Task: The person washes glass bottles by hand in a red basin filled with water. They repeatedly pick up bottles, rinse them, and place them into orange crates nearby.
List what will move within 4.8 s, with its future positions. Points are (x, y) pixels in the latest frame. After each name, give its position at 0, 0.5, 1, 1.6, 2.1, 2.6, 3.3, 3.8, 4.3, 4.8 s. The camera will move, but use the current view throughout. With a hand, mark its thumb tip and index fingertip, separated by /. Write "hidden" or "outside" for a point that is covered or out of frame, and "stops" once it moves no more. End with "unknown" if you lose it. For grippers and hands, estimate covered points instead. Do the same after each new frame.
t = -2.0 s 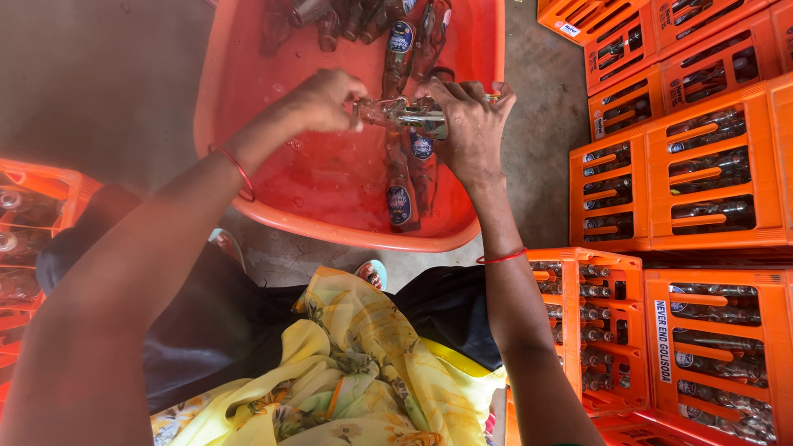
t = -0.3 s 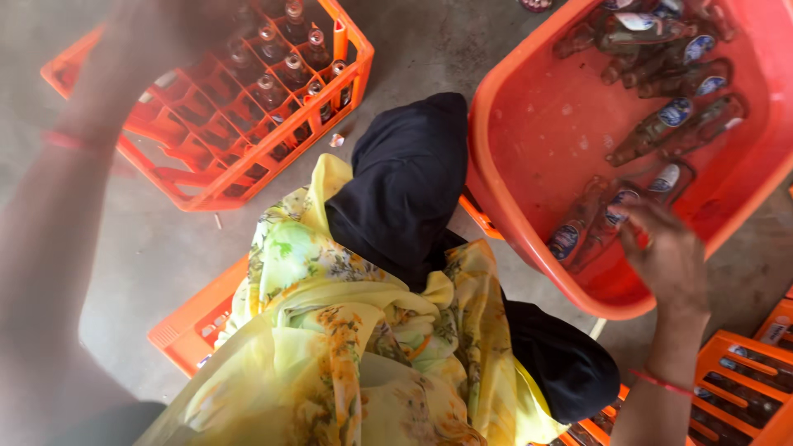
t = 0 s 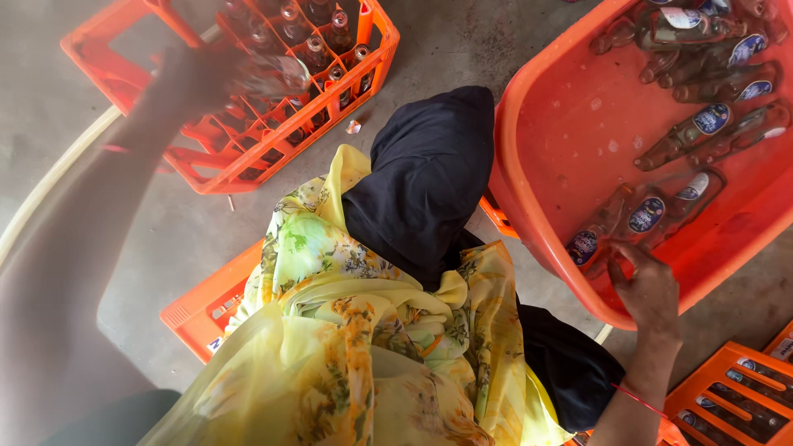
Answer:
clear glass soda bottle: (264, 77) (298, 86) hidden hidden hidden hidden hidden hidden hidden hidden
clear glass soda bottle with blue label: (595, 230) (595, 230) (595, 230) (599, 208) (715, 170) (741, 170) (736, 144) (732, 169) outside outside
left hand: (227, 96)/(234, 57) (283, 83)/(283, 77) (356, 37)/(347, 25) (602, 143)/(603, 105) (670, 218)/(678, 205) (653, 230)/(667, 221) (640, 204)/(659, 178) (665, 210)/(693, 171) (754, 161)/outside (751, 165)/(792, 140)
right hand: (609, 261)/(608, 240) (607, 268)/(610, 244) (632, 233)/(646, 203) (629, 151)/(646, 142) outside (788, 193)/(781, 152) (748, 138)/(769, 118) (731, 172)/(747, 164) outside outside

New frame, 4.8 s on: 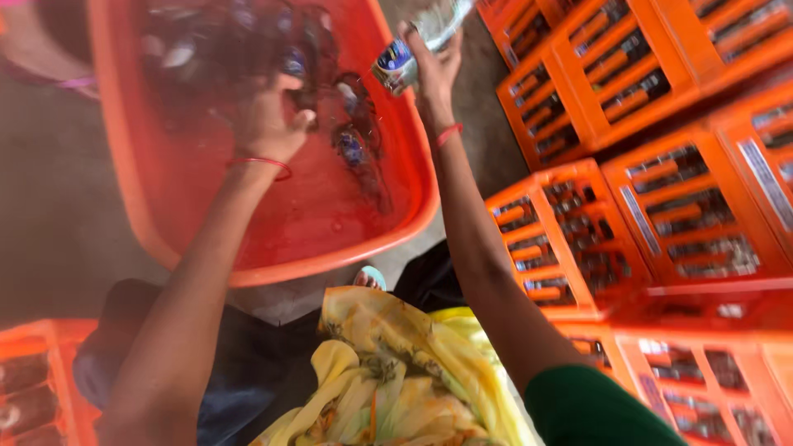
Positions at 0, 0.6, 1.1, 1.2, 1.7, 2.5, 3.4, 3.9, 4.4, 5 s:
clear glass soda bottle with blue label: (421, 43) (365, 70) (276, 114) (290, 120) (324, 91) (376, 74) (419, 72) stops
left hand: (312, 123)/(299, 95) (324, 76)/(352, 90) (241, 93)/(280, 102) (243, 100)/(268, 104) (292, 79)/(314, 97) (339, 71)/(347, 82) (283, 192)/(274, 157) stops
right hand: (413, 50)/(440, 25) (368, 88)/(373, 30) (315, 86)/(314, 72) (317, 92)/(316, 84) (370, 85)/(369, 45) (405, 61)/(398, 53) (452, 64)/(446, 72) (446, 66)/(459, 74) (443, 61)/(454, 68) (453, 64)/(458, 75)

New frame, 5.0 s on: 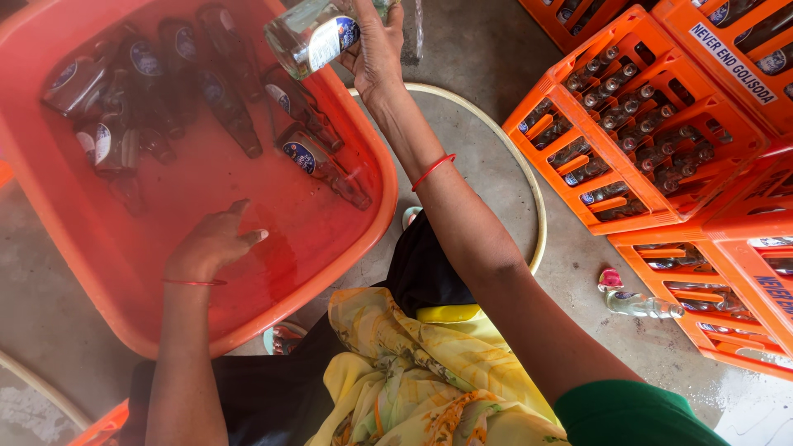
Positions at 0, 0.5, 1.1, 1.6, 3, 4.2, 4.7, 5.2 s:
clear glass soda bottle with blue label: (332, 30) (344, 20) (345, 21) (346, 17) (355, 17) (313, 35) (248, 166) (275, 225)
left hand: (262, 234)/(241, 197) (263, 236)/(243, 201) (267, 237)/(248, 200) (269, 237)/(249, 200) (272, 239)/(255, 205) (280, 216)/(264, 180) (238, 223)/(217, 193) (289, 282)/(275, 259)
right hand: outside outside outside/(401, 2) outside outside/(366, 9) outside/(312, 4) (234, 127)/(230, 129) (266, 240)/(252, 219)

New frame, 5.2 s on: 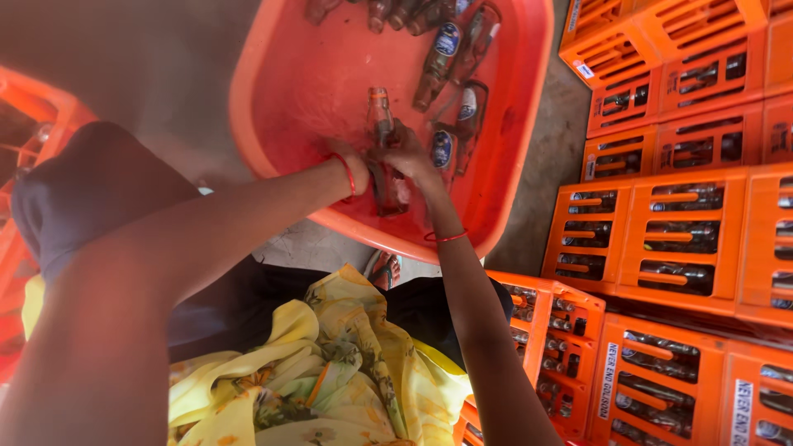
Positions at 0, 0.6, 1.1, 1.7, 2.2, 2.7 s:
clear glass soda bottle with blue label: (387, 155) (391, 157) (393, 154) (396, 155) (425, 66) (516, 32)
left hand: (343, 194)/(349, 168) (366, 205)/(374, 195) (363, 207)/(372, 195) (371, 205)/(377, 195) (388, 199)/(390, 188) (386, 194)/(391, 186)
right hand: (369, 153)/(377, 130) (384, 151)/(393, 134) (381, 148)/(392, 129) (385, 150)/(393, 128) (431, 56)/(446, 46) (537, 25)/(555, 14)

